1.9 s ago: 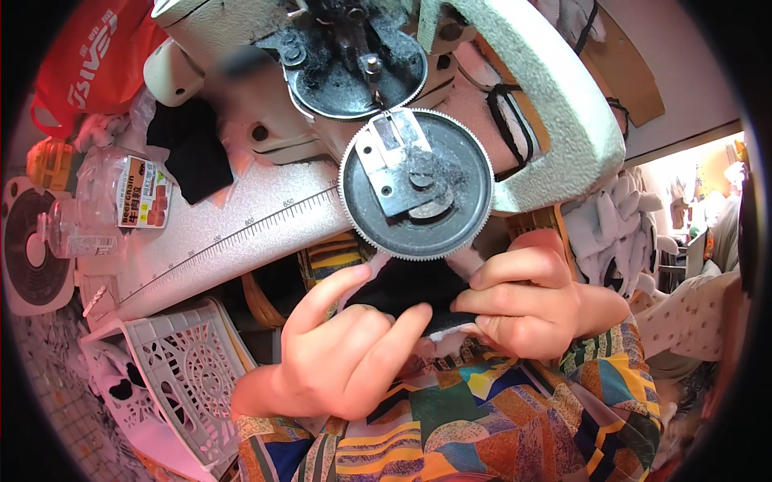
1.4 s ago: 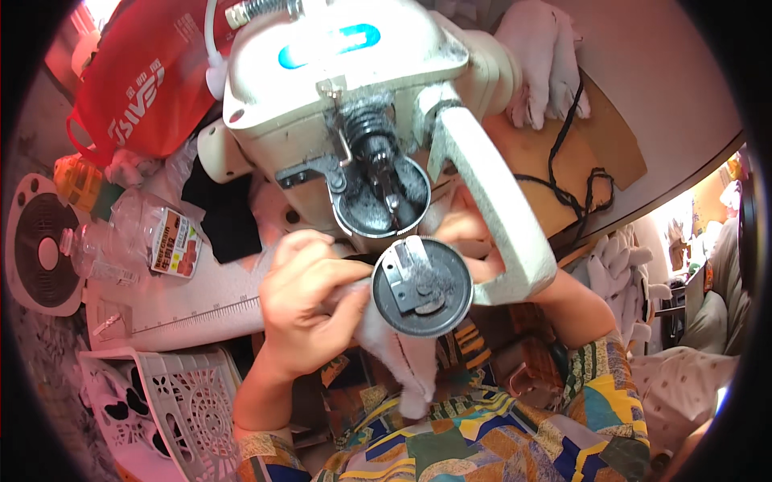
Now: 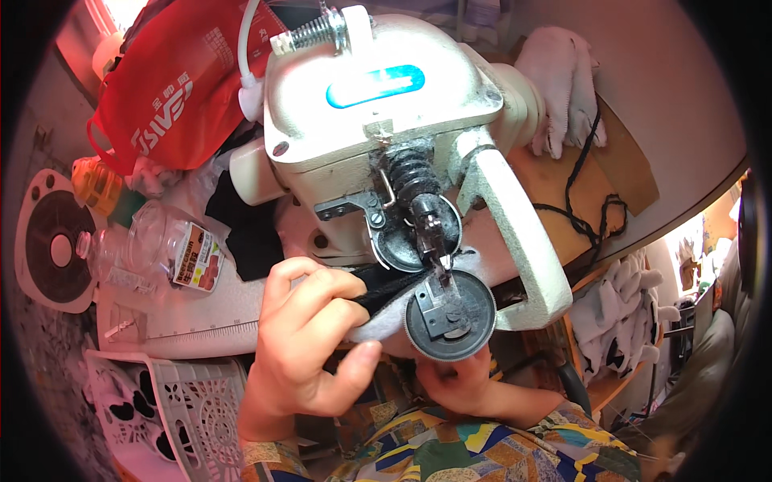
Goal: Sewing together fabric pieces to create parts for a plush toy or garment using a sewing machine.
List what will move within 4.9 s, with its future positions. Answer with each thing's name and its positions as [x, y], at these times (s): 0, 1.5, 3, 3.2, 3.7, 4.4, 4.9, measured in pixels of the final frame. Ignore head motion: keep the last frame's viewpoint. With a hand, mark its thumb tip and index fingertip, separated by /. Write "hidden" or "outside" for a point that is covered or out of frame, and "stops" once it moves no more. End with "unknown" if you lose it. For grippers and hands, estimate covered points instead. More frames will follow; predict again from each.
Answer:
white fleece glove with black cuff: [392, 319] [397, 338] [399, 345] [410, 356] [389, 341] [409, 354] [397, 347]
left hand: [374, 333]/[357, 315] [357, 309]/[348, 309] [372, 305]/[370, 311] [381, 301]/[386, 303] [356, 323]/[344, 313] [396, 292]/[386, 292] [371, 320]/[368, 310]
right hand: [422, 358]/[414, 342] [443, 368]/[435, 317] [442, 349]/[456, 295] [441, 366]/[472, 283] [398, 382]/[388, 328] [426, 357]/[429, 316] [420, 371]/[398, 336]

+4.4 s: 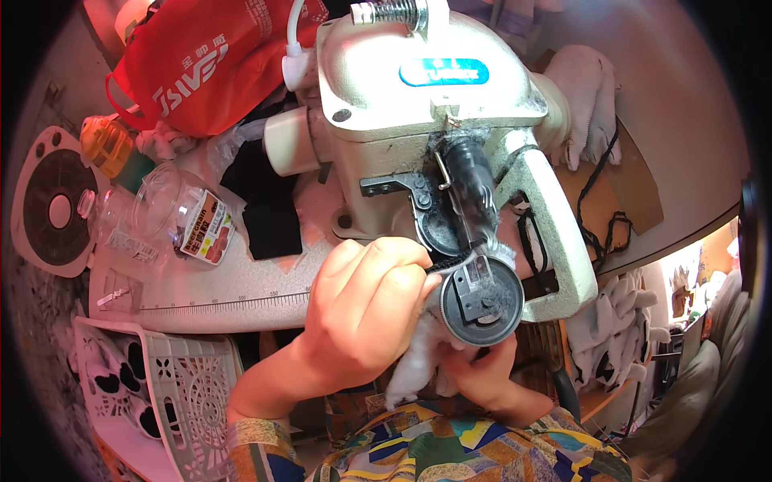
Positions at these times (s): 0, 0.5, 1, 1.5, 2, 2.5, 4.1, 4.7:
white fleece glove with black cuff: [425, 343] [413, 335] [408, 323] [432, 342] [418, 340] [417, 330] [416, 316] [426, 325]
left hand: [423, 278]/[417, 276] [400, 304]/[397, 294] [386, 297]/[381, 293] [418, 280]/[424, 276] [403, 312]/[398, 305] [384, 294]/[376, 296] [379, 279]/[353, 286] [428, 275]/[387, 291]
right hand: [435, 349]/[442, 308] [428, 362]/[409, 326] [399, 361]/[387, 365] [432, 330]/[423, 310] [450, 354]/[447, 283] [453, 344]/[445, 285] [457, 324]/[451, 292] [511, 269]/[521, 226]

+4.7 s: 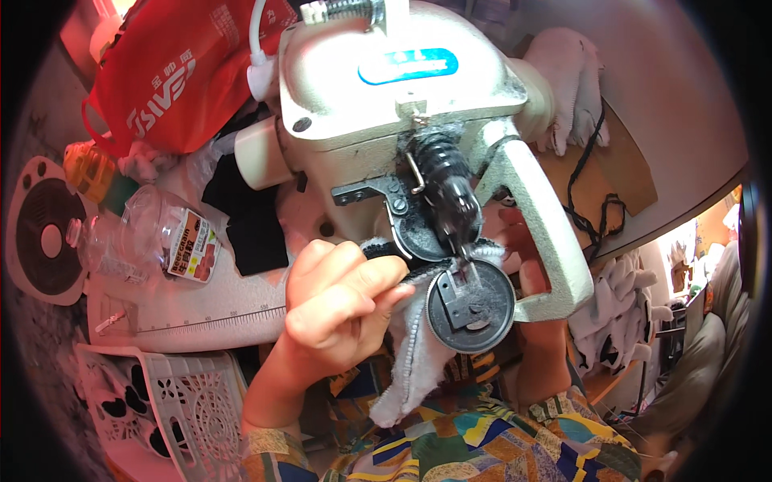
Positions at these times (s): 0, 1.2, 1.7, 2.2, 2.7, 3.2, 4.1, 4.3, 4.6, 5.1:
white fleece glove with black cuff: [416, 331] [399, 401] [401, 415] [405, 415] [374, 382] [401, 388] [402, 360] [381, 366] [404, 378] [394, 376]
left hand: [414, 280]/[369, 303] [368, 437]/[346, 416] [378, 402]/[369, 412] [367, 400]/[356, 422] [394, 403]/[383, 416] [395, 390]/[381, 365] [394, 380]/[383, 369] [396, 393]/[398, 377] [370, 386]/[393, 362] [423, 422]/[407, 416]
right hand: [503, 265]/[510, 219] [440, 397]/[445, 389] [437, 407]/[441, 396] [429, 451]/[422, 451] [423, 428]/[408, 411] [439, 408]/[440, 389] [416, 391]/[426, 345] [416, 357]/[414, 329] [447, 337]/[398, 347] [443, 367]/[442, 348]

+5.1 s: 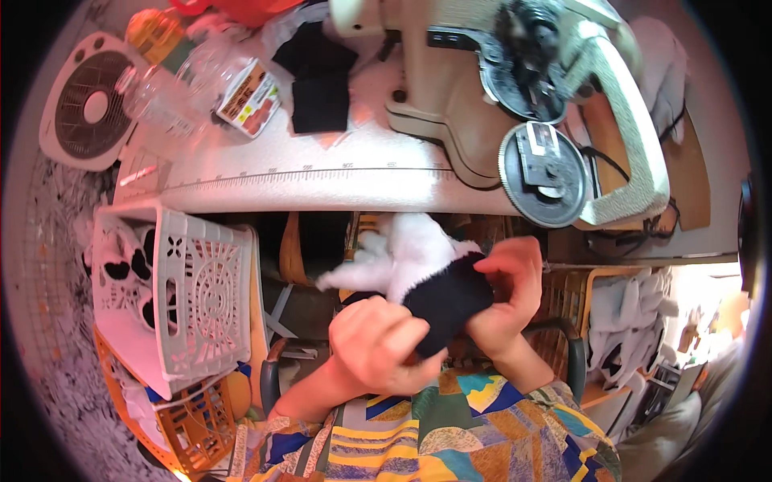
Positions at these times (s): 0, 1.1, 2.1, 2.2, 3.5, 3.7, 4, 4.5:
white fleece glove with black cuff: [422, 275] [392, 277] [330, 270] [329, 268] [139, 302] [140, 299] [116, 300] [168, 319]
left hand: [433, 339]/[423, 321] [400, 326]/[412, 314] [372, 323]/[360, 306] [369, 325]/[352, 306] [135, 308]/[128, 308] [143, 316]/[136, 311] [106, 308]/[108, 307] [171, 305]/[166, 305]
right hand: [473, 286]/[480, 261] [422, 318]/[427, 286] [363, 298]/[366, 285] [361, 299]/[363, 285] [396, 299]/[392, 275] [406, 294]/[403, 272] [414, 281]/[413, 263] [412, 280]/[415, 264]

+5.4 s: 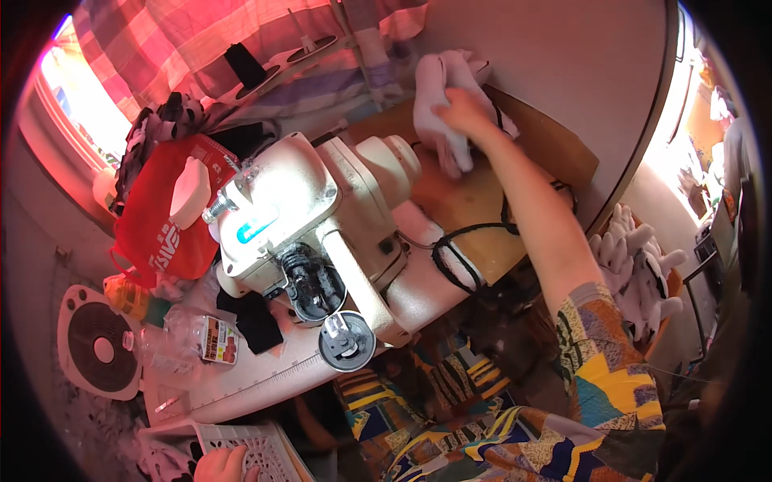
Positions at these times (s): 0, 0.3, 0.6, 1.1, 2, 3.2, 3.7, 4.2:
white fleece glove with dark lining: [444, 106] [462, 39] [530, 150] [486, 370] [421, 433] [421, 423] [416, 429] [397, 433]
left hand: [252, 471]/[243, 451] [288, 478]/[281, 455] [369, 440]/[367, 410] [422, 376]/[428, 355] [427, 431]/[419, 421] [389, 432]/[387, 419] [404, 431]/[389, 435] [349, 423]/[352, 426]
right hand: [431, 111]/[444, 101] [476, 30]/[478, 28] [570, 113]/[565, 92] [577, 354]/[543, 305] [441, 440]/[443, 381] [431, 406]/[426, 385] [421, 428]/[424, 365] [436, 460]/[440, 386]

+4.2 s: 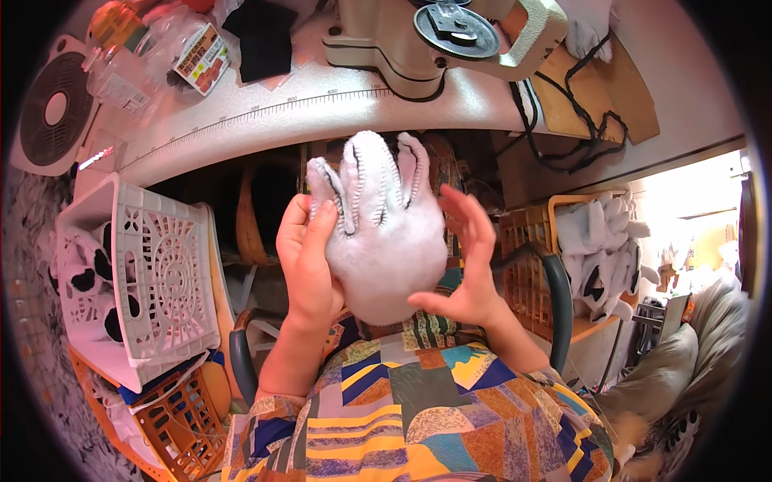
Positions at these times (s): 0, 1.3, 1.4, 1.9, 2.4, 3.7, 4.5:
white fleece glove with dark lining: [380, 241] [426, 213] [423, 221] [404, 196] [430, 187] [389, 238] [427, 231]
left hand: [326, 200]/[328, 208] [394, 257]/[381, 210] [409, 272]/[399, 217] [408, 255]/[419, 246] [413, 213]/[384, 196] [369, 258]/[357, 215] [411, 251]/[394, 242]
right hand: [406, 305]/[467, 195] [408, 241]/[423, 231] [412, 240]/[423, 228] [427, 194]/[429, 186] [453, 208]/[469, 175] [445, 280]/[444, 199] [425, 186]/[446, 152]

